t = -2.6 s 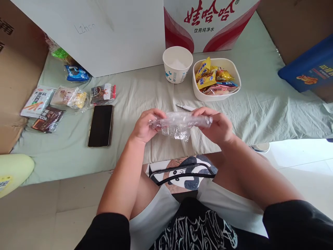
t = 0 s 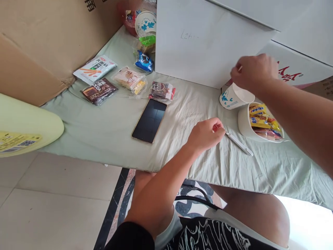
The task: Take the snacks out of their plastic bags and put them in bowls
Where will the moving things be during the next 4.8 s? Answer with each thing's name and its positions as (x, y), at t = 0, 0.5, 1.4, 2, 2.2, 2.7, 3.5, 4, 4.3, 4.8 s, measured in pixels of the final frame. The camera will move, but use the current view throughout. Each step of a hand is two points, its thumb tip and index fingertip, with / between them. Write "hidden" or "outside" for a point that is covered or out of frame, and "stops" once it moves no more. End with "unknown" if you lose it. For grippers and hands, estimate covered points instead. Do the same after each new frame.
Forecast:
red-edged dark snack packet: (162, 91) (171, 85) (220, 129) (225, 132) (221, 130) (210, 129) (223, 137) (218, 140) (216, 142) (223, 143)
clear plastic wrap: (161, 92) (170, 87) (221, 130) (225, 134) (221, 132) (209, 129) (224, 137) (215, 152) (215, 152) (221, 153)
slim silver utility knife: (239, 143) (238, 142) (237, 139) (238, 137) (228, 140) (234, 137) (238, 139) stops
left hand: (221, 131)/(221, 134) (213, 137)/(214, 140) (220, 130)/(217, 126) (227, 142)/(216, 118) (228, 138)/(212, 122) (208, 122)/(199, 117) (201, 132)/(201, 123) (218, 174)/(215, 177) (214, 139)/(204, 126) (220, 129)/(208, 129)
right hand: (229, 70)/(233, 75) (175, 96)/(172, 85) (240, 142)/(236, 138) (245, 144)/(235, 140) (236, 148)/(228, 141) (238, 143)/(236, 136) (247, 150)/(247, 140) (232, 159)/(223, 158) (229, 150)/(224, 139) (221, 150)/(220, 134)

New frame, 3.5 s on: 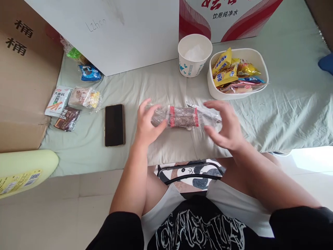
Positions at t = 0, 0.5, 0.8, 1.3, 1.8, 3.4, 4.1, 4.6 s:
red-edged dark snack packet: (183, 117) (180, 121) (178, 124) (184, 123) (217, 106) hidden (254, 56) (258, 61)
clear plastic wrap: (185, 117) (174, 137) (174, 137) (177, 137) (176, 130) (182, 118) (180, 119) (181, 128)
left hand: (163, 119)/(161, 110) (167, 161)/(170, 162) (161, 126)/(154, 115) (168, 113)/(162, 116) (156, 104)/(152, 108) (162, 106)/(159, 108) (161, 105)/(158, 109) (163, 106)/(155, 119)
right hand: (205, 123)/(203, 111) (196, 136)/(192, 138) (191, 129)/(182, 119) (182, 132)/(176, 115) (219, 112)/(211, 96) unknown

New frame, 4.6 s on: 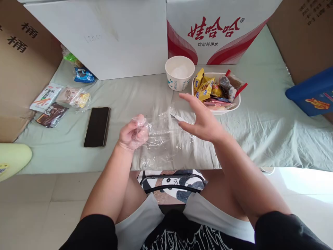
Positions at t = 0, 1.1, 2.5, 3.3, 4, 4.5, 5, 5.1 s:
clear plastic wrap: (159, 138) (161, 132) (172, 129) (164, 142) (156, 137) (160, 125) (160, 125) (163, 120)
left hand: (143, 115)/(136, 126) (144, 117)/(144, 116) (135, 126)/(135, 112) (158, 132)/(162, 122) (142, 119)/(149, 118) (155, 125)/(155, 119) (152, 125)/(151, 121) (149, 120)/(146, 112)
right hand: (183, 120)/(177, 96) (182, 112)/(189, 112) (214, 112)/(208, 105) (162, 131)/(172, 130) (164, 129)/(171, 115) (163, 129)/(169, 127) (170, 123)/(176, 121) (174, 121)/(181, 112)

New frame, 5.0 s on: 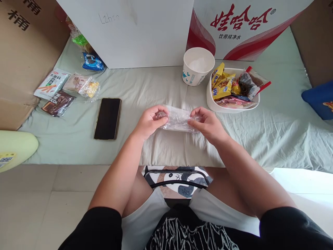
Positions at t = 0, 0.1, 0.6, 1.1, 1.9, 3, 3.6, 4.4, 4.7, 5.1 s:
clear plastic wrap: (177, 119) (180, 114) (179, 112) (179, 118) hidden hidden hidden hidden hidden hidden
yellow and beige snack packet: (83, 85) (83, 85) (83, 85) (83, 85) (83, 85) (89, 73) (179, 116) (183, 121) (185, 129) (182, 127)
clear plastic wrap: (85, 87) (85, 87) (85, 87) (85, 87) (85, 87) (89, 73) (181, 116) (188, 124) (188, 129) (186, 128)
left hand: (168, 119)/(166, 115) (164, 114)/(161, 105) (181, 125)/(181, 114) (181, 126)/(180, 118) (167, 116)/(169, 118) (166, 126)/(165, 130) (173, 108)/(176, 106) (186, 117)/(182, 110) (183, 126)/(188, 124) (186, 127)/(184, 118)
right hand: (188, 118)/(193, 116) (192, 116)/(198, 108) (181, 123)/(183, 122) (178, 122)/(185, 105) (189, 66)/(188, 63) (99, 92)/(96, 85) (185, 131)/(184, 121) (191, 132)/(190, 134) (185, 125)/(189, 121) (195, 116)/(195, 116)

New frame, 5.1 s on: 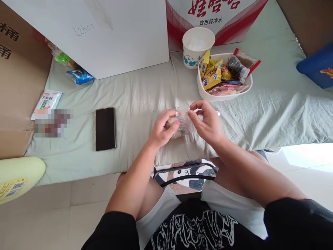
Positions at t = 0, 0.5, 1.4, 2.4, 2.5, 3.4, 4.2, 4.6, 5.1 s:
yellow and beige snack packet: (178, 124) (161, 107) (165, 111) (174, 122) (174, 122) (174, 119) (173, 121) (175, 118) (185, 119)
clear plastic wrap: (182, 124) (163, 107) (166, 111) (178, 124) (177, 125) (169, 121) (162, 135) (168, 129) (163, 133)
left hand: (182, 123)/(178, 115) (161, 109)/(149, 106) (165, 113)/(155, 104) (161, 120)/(157, 111) (156, 119)/(156, 115) (145, 108)/(145, 110) (159, 104)/(153, 113) (164, 106)/(160, 114) (149, 101)/(146, 109)
right hand: (188, 111)/(188, 111) (202, 115)/(201, 114) (200, 117)/(198, 116) (196, 125)/(191, 122) (202, 115)/(198, 118) (194, 127)/(193, 132) (175, 133)/(169, 117) (177, 129)/(173, 111) (183, 126)/(180, 112)

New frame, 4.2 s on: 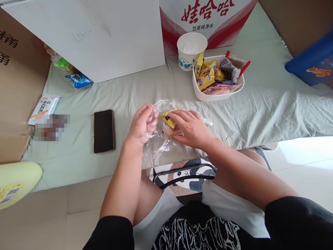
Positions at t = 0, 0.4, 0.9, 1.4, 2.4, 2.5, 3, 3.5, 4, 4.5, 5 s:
yellow and beige snack packet: (170, 120) (171, 118) (181, 119) (248, 84) (205, 69) (205, 69) (191, 79) (220, 63) (215, 63) (223, 66) (223, 66)
clear plastic wrap: (160, 134) (166, 128) (162, 132) (163, 130) (150, 126) (150, 127) (150, 128) (151, 127) (150, 129) (160, 130) (177, 135)
left hand: (156, 104)/(151, 113) (161, 106)/(158, 114) (146, 102)/(144, 110) (150, 104)/(146, 110) (148, 107)/(141, 114) (148, 107)/(141, 114) (149, 108)/(141, 115) (152, 107)/(145, 113) (154, 106)/(149, 112) (158, 105)/(154, 115) (163, 117)/(158, 111)
right hand: (173, 133)/(166, 117) (175, 128)/(171, 111) (181, 125)/(177, 112) (249, 87)/(252, 69) (210, 52)/(208, 58) (210, 53)/(208, 55) (189, 85)/(187, 74) (222, 65)/(231, 40) (216, 67)/(215, 48) (174, 134)/(168, 140) (225, 96)/(220, 89)

